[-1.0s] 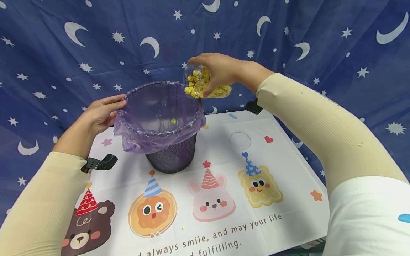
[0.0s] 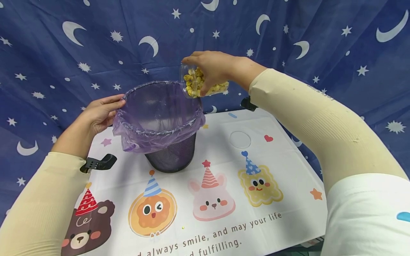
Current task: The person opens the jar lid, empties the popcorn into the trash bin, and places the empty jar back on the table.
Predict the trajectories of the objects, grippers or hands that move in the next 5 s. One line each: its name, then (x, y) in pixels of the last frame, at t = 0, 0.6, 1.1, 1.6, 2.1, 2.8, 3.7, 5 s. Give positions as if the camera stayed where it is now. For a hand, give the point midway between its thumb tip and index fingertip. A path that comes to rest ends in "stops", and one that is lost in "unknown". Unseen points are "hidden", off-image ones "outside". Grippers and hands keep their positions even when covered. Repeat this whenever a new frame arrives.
clear plastic jar: (203, 80) (200, 79) (198, 79) (195, 79) (194, 78) (193, 78) hidden (191, 77)
yellow popcorn: (197, 83) (194, 84) (190, 84) (189, 85) (187, 85) (186, 88) hidden (185, 90)

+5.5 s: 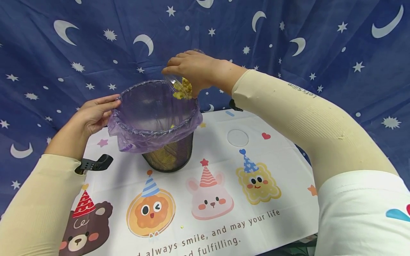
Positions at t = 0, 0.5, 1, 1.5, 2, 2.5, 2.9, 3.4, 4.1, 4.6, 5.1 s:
yellow popcorn: (182, 89) (184, 89) (184, 89) (183, 90) (183, 93) (183, 86) (184, 91) (185, 89) (168, 156) stops

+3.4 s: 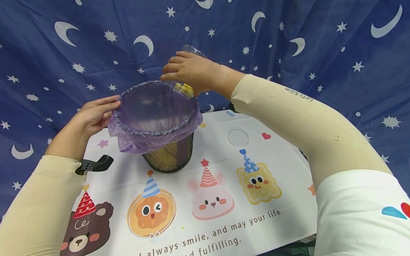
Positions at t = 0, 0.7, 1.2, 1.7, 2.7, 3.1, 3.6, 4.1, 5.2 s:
clear plastic jar: (184, 74) (185, 75) (186, 74) (186, 80) (208, 87) (216, 108) (219, 134) (216, 141) (215, 143)
yellow popcorn: (185, 90) (168, 156) stops
right hand: (178, 88) (176, 89) (175, 87) (179, 83) (209, 79) (219, 101) (222, 127) (219, 135) (218, 139)

